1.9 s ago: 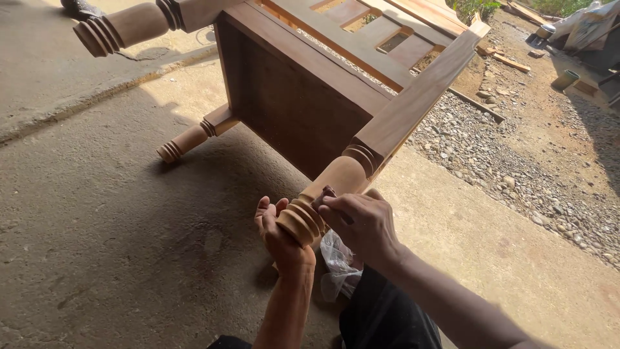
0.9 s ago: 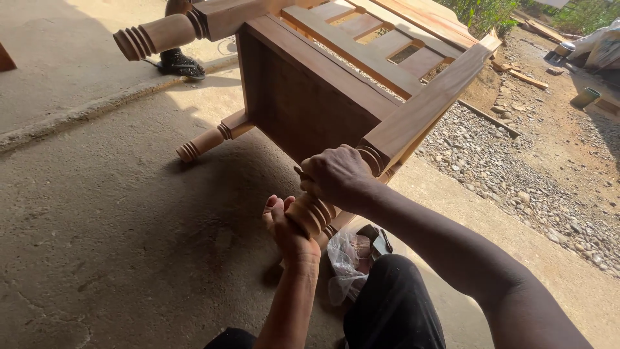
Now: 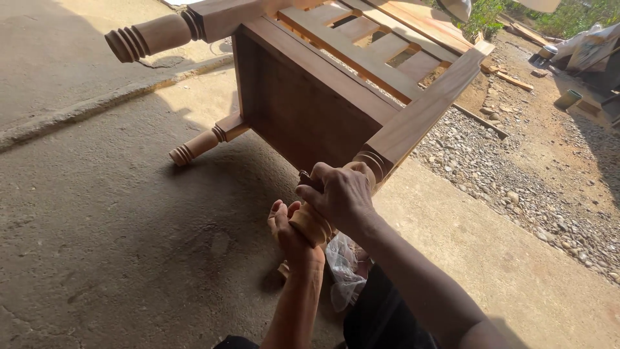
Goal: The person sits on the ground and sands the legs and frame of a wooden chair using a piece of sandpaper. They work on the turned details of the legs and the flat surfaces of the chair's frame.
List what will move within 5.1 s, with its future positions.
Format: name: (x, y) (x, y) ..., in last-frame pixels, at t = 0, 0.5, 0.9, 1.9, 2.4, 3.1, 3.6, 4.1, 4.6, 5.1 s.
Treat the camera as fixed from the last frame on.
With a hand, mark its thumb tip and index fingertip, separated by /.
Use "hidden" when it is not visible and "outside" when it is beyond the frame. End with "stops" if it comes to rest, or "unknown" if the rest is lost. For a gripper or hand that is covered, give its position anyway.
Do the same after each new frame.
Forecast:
folded piece of dark brown sandpaper: (306, 179) (292, 181) (340, 199) (348, 205) (319, 196) (350, 226) (317, 202) (314, 195) (316, 196) (323, 203)
right hand: (302, 191)/(319, 187) (290, 201)/(306, 195) (332, 209)/(340, 206) (334, 216)/(348, 219) (311, 203)/(326, 205) (339, 234)/(349, 233) (306, 209)/(313, 206) (307, 206)/(321, 212) (305, 202)/(323, 203) (315, 209)/(326, 209)

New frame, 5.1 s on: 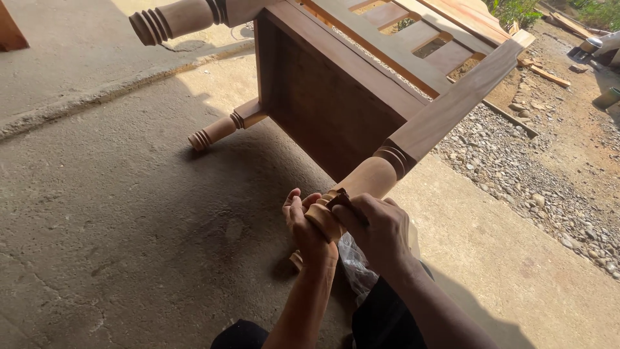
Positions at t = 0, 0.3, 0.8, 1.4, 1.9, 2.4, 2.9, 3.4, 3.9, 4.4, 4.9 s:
folded piece of dark brown sandpaper: (341, 200) (318, 174) (345, 192) (317, 168) (379, 212) (349, 188) (359, 216) (329, 283) (322, 282) (397, 258) (374, 147)
left hand: (293, 200)/(297, 190) (290, 200)/(297, 190) (298, 194)/(296, 185) (302, 201)/(284, 188) (302, 207)/(285, 190) (305, 208)/(287, 189) (272, 196)/(270, 184) (349, 278)/(307, 227) (356, 235)/(327, 189) (333, 207)/(329, 224) (384, 228)/(348, 189)
right hand: (332, 205)/(343, 206) (318, 187)/(334, 193) (336, 197)/(351, 201) (317, 177)/(333, 187) (367, 219)/(379, 226) (339, 197)/(355, 206) (350, 219)/(365, 227) (329, 291)/(339, 285) (324, 292)/(326, 282) (402, 260)/(396, 263) (371, 152)/(383, 152)

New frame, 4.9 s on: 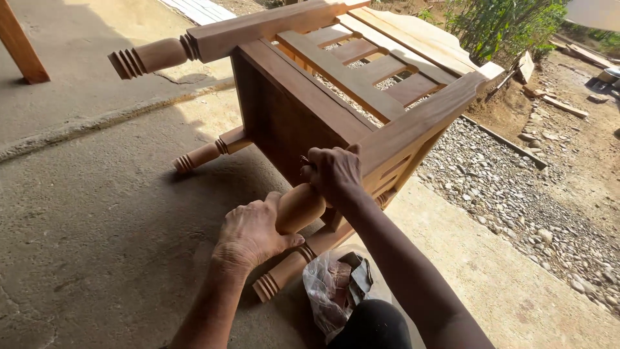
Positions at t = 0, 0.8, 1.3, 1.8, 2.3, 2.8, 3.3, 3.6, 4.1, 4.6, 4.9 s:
folded piece of dark brown sandpaper: (307, 162) (317, 176) (328, 192) (307, 151) (306, 151) (306, 152) (330, 162) (315, 151) (308, 149) (309, 147) (308, 156)
left hand: (304, 243)/(276, 203) (296, 237)/(266, 202) (297, 234)/(267, 202) (299, 233)/(269, 199) (299, 234)/(268, 202) (301, 232)/(267, 199) (298, 232)/(264, 201) (298, 233)/(264, 200) (298, 232)/(263, 202) (298, 229)/(264, 198) (299, 232)/(262, 204)
right hand: (304, 166)/(316, 167) (311, 179)/(325, 184) (323, 192)/(335, 202) (306, 162)/(318, 159) (307, 162)/(317, 160) (307, 155)/(319, 158) (326, 164)/(343, 170) (312, 158)/(328, 160) (309, 160)/(323, 158) stops

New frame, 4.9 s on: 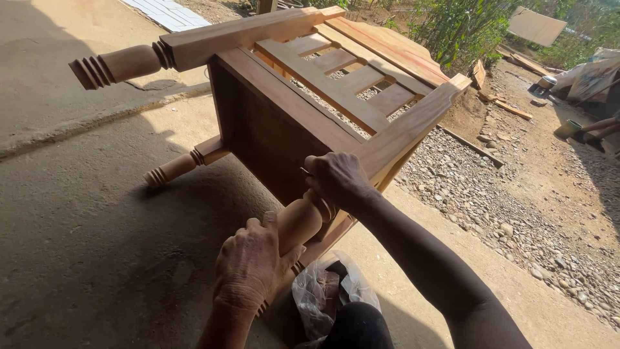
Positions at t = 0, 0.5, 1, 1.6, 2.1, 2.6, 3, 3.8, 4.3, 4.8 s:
folded piece of dark brown sandpaper: (306, 172) (308, 176) (304, 175) (340, 206) (334, 186) (338, 186) (333, 184) (319, 169) (321, 167) (327, 175)
right hand: (308, 178)/(320, 178) (310, 179)/(322, 180) (309, 181)/(322, 181) (338, 202)/(347, 212) (328, 186)/(346, 195) (330, 189)/(348, 197) (324, 184)/(343, 192) (315, 177)/(332, 183) (313, 178)/(330, 180) (318, 178)/(337, 184)

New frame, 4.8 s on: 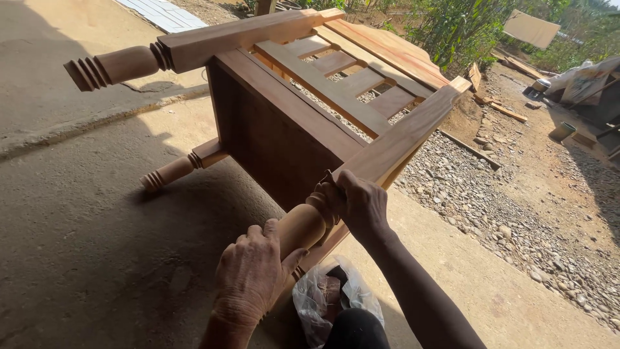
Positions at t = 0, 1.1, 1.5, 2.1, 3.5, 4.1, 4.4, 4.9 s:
folded piece of dark brown sandpaper: (329, 178) (351, 214) (353, 207) (363, 196) (323, 181) (323, 181) (328, 173) (329, 180)
left hand: (303, 251)/(266, 225) (308, 238)/(271, 215) (310, 239)/(274, 216) (308, 239)/(274, 214) (298, 250)/(261, 226) (300, 251)/(261, 233) (299, 251)/(266, 226) (295, 250)/(260, 224)
right hand: (321, 182)/(340, 187) (342, 209)/(354, 221) (346, 200)/(361, 212) (350, 188)/(362, 201) (316, 188)/(337, 188) (313, 186)/(335, 189) (320, 183)/(337, 194) (324, 185)/(334, 202)

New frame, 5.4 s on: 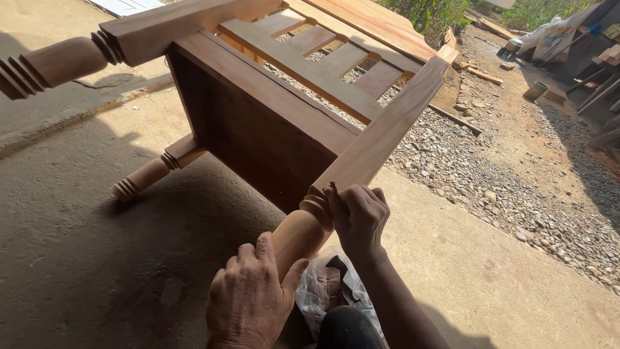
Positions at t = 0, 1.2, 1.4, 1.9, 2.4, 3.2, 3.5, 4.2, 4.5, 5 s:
folded piece of dark brown sandpaper: (333, 190) (355, 224) (354, 208) (366, 218) (363, 219) hidden hidden hidden (285, 178) (266, 201)
left hand: (303, 265)/(259, 238) (308, 264)/(266, 239) (311, 264)/(270, 236) (310, 259)/(273, 236) (314, 257)/(274, 237) (205, 219)/(203, 246) (192, 234)/(180, 250) (188, 246)/(179, 260) (187, 249)/(180, 262) (188, 253)/(181, 265)
right hand: (328, 190)/(343, 209) (349, 223)/(364, 238) (348, 202)/(364, 217) (354, 211)/(369, 216) (351, 214)/(364, 217) (261, 181)/(271, 178) (265, 205)/(266, 197) (280, 220)/(270, 202) (270, 187)/(296, 187) (269, 205)/(286, 199)

